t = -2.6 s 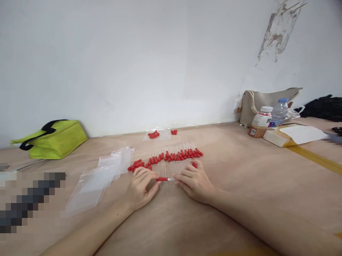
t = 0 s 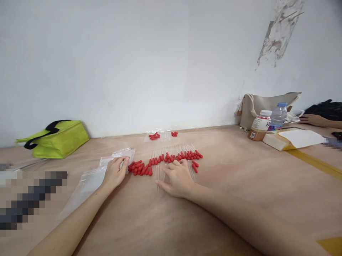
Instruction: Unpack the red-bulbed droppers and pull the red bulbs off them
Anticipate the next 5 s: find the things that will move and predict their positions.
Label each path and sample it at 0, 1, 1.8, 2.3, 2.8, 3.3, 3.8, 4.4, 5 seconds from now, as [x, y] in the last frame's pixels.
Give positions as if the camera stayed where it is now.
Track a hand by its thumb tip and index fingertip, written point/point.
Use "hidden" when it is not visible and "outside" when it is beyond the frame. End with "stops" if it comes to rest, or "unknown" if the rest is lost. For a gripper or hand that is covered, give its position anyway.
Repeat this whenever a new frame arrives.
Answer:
red rubber bulb: [166, 159] [165, 151] [164, 186] [167, 191] [154, 186] [130, 154] [131, 162] [130, 163] hidden
clear glass dropper tube: hidden hidden [177, 185] [180, 191] [188, 177] [171, 167] [162, 178] hidden hidden
left hand: [128, 159]/[130, 160] [166, 152]/[161, 157] [165, 188]/[167, 181] [168, 191]/[167, 192] [153, 185]/[156, 185] [132, 156]/[129, 154] [134, 158]/[131, 161] [132, 156]/[130, 157] [169, 156]/[164, 158]
right hand: [158, 181]/[166, 174] [198, 167]/[194, 166] [181, 186]/[179, 184] [184, 190]/[184, 191] [196, 178]/[193, 181] [170, 167]/[168, 168] [155, 182]/[160, 180] [164, 178]/[166, 174] [200, 170]/[198, 171]

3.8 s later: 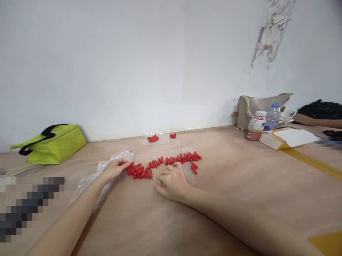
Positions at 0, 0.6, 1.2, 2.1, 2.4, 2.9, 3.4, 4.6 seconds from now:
red rubber bulb: [161, 160] [161, 160] [163, 159] [173, 185] [173, 186] [174, 195] [133, 151] hidden
clear glass dropper tube: hidden hidden hidden [184, 185] [183, 186] [184, 194] [185, 172] [164, 183]
left hand: [133, 162]/[131, 164] [131, 159]/[129, 161] [168, 159]/[163, 161] [169, 188]/[171, 188] [173, 190]/[176, 181] [172, 194]/[173, 197] [134, 153]/[135, 150] [153, 159]/[150, 159]
right hand: [155, 185]/[160, 183] [164, 181]/[166, 176] [199, 172]/[197, 173] [188, 186]/[184, 176] [186, 186]/[183, 184] [189, 191]/[189, 193] [189, 173]/[183, 172] [156, 201]/[160, 185]

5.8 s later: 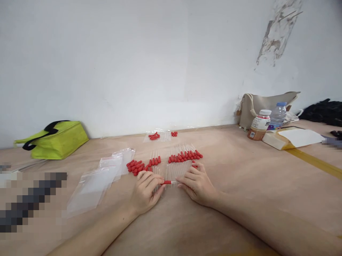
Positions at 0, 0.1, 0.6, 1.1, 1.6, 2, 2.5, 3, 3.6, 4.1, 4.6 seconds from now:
red rubber bulb: [166, 183] [165, 184] [157, 186] [129, 156] [131, 162] [129, 162] [128, 162] [128, 161] hidden hidden hidden
clear glass dropper tube: [177, 183] [177, 183] [185, 183] [179, 167] [163, 178] [163, 182] hidden hidden hidden hidden hidden
red rubber bulb: [150, 163] [150, 163] [150, 163] [150, 163] [150, 163] [150, 163] [150, 163] [150, 163] [150, 163] [151, 161] [151, 153]
left hand: [164, 185]/[165, 182] [167, 187]/[168, 180] [156, 186]/[161, 186] [130, 157]/[130, 154] [134, 159]/[131, 157] [132, 155]/[130, 158] [141, 153]/[139, 153] [131, 155]/[128, 157] [147, 161]/[143, 163] [153, 158]/[148, 158] [155, 147]/[150, 153]
right hand: [180, 183]/[177, 181] [181, 183]/[178, 183] [190, 181]/[189, 183] [183, 169]/[179, 168] [163, 180]/[163, 179] [155, 199]/[161, 181] [156, 200]/[157, 178] [186, 172]/[186, 169] [199, 169]/[198, 168] [202, 166]/[200, 165] [203, 165]/[200, 163]

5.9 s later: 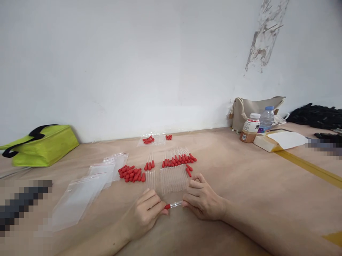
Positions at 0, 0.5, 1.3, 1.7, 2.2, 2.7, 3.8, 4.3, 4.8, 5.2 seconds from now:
red rubber bulb: [167, 207] [125, 158] [126, 168] [124, 169] hidden hidden hidden hidden hidden hidden
clear glass dropper tube: [177, 204] [170, 171] [156, 184] hidden hidden hidden hidden hidden hidden hidden
red rubber bulb: [146, 166] [146, 166] [146, 166] [146, 166] [146, 166] [143, 157] [159, 198] [137, 171] [128, 158] [129, 168]
clear glass dropper tube: hidden hidden hidden hidden hidden [148, 146] [168, 196] [172, 182] [160, 175] [157, 184]
left hand: [166, 210]/[166, 209] [124, 160]/[127, 157] [132, 164]/[127, 163] [131, 161]/[125, 167] [144, 162]/[140, 164] [144, 156]/[142, 161] [160, 199]/[160, 197] [134, 174]/[139, 169] [130, 161]/[127, 158] [133, 166]/[130, 166]
right hand: [184, 203]/[190, 205] [174, 173]/[172, 176] [149, 199]/[157, 187] [148, 200]/[156, 187] [188, 178]/[188, 175] [193, 174]/[192, 173] [172, 196]/[174, 197] [176, 183]/[174, 182] [161, 175]/[160, 177] [152, 190]/[159, 186]

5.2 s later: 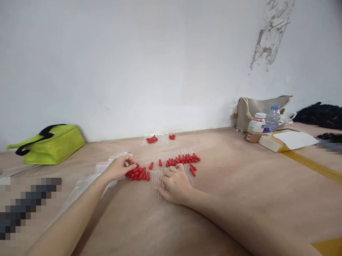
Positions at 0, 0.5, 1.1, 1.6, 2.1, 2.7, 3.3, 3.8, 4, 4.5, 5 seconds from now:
red rubber bulb: [151, 166] [151, 166] [145, 155] [165, 191] [168, 201] [135, 160] [135, 161] [136, 166] [136, 166] hidden hidden
clear glass dropper tube: hidden hidden [152, 146] [179, 191] [178, 199] [181, 171] [164, 178] [163, 184] hidden hidden hidden
red rubber bulb: [160, 163] [160, 163] [160, 163] [160, 163] [160, 163] [160, 163] [160, 163] [160, 163] [160, 163] [160, 163] [161, 154]
left hand: [138, 165]/[135, 165] [151, 162]/[146, 163] [147, 156]/[144, 159] [163, 195]/[166, 194] [168, 200]/[171, 199] [134, 162]/[139, 158] [138, 160]/[135, 160] [142, 163]/[139, 164] [142, 162]/[139, 164] [153, 161]/[150, 163] [161, 154]/[157, 161]
right hand: [157, 188]/[164, 184] [155, 201]/[163, 186] [161, 184]/[164, 172] [179, 197]/[175, 183] [181, 199]/[180, 200] [188, 174]/[181, 171] [165, 180]/[166, 182] [160, 198]/[163, 183] [159, 201]/[165, 184] [169, 178]/[171, 170] [199, 168]/[199, 153]

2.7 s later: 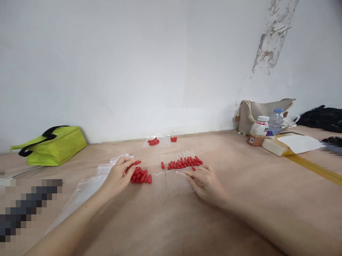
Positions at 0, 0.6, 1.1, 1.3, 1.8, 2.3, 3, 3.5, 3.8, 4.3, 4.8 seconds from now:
clear glass dropper tube: [183, 174] [166, 181] [165, 187] hidden hidden hidden hidden hidden hidden hidden hidden
red rubber bulb: [163, 165] [163, 165] [163, 165] [163, 165] [163, 165] [161, 158] [171, 193] [164, 198] [142, 159] [128, 161] [127, 171]
clear glass dropper tube: hidden hidden hidden hidden hidden [164, 150] [182, 193] [187, 195] [194, 171] [185, 176] [186, 183]
left hand: [136, 165]/[141, 160] [139, 162]/[136, 162] [144, 166]/[141, 167] [143, 164]/[140, 167] [155, 163]/[152, 166] [163, 157]/[158, 163] [172, 196]/[171, 193] [160, 197]/[166, 197] [139, 162]/[144, 157] [130, 161]/[127, 160] [131, 161]/[128, 165]
right hand: [190, 177]/[183, 174] [167, 184]/[168, 186] [162, 203]/[165, 187] [161, 205]/[166, 187] [171, 181]/[173, 173] [201, 172]/[201, 156] [185, 193]/[182, 190] [196, 192]/[194, 194] [197, 171]/[193, 170] [188, 175]/[186, 177] [183, 189]/[185, 180]

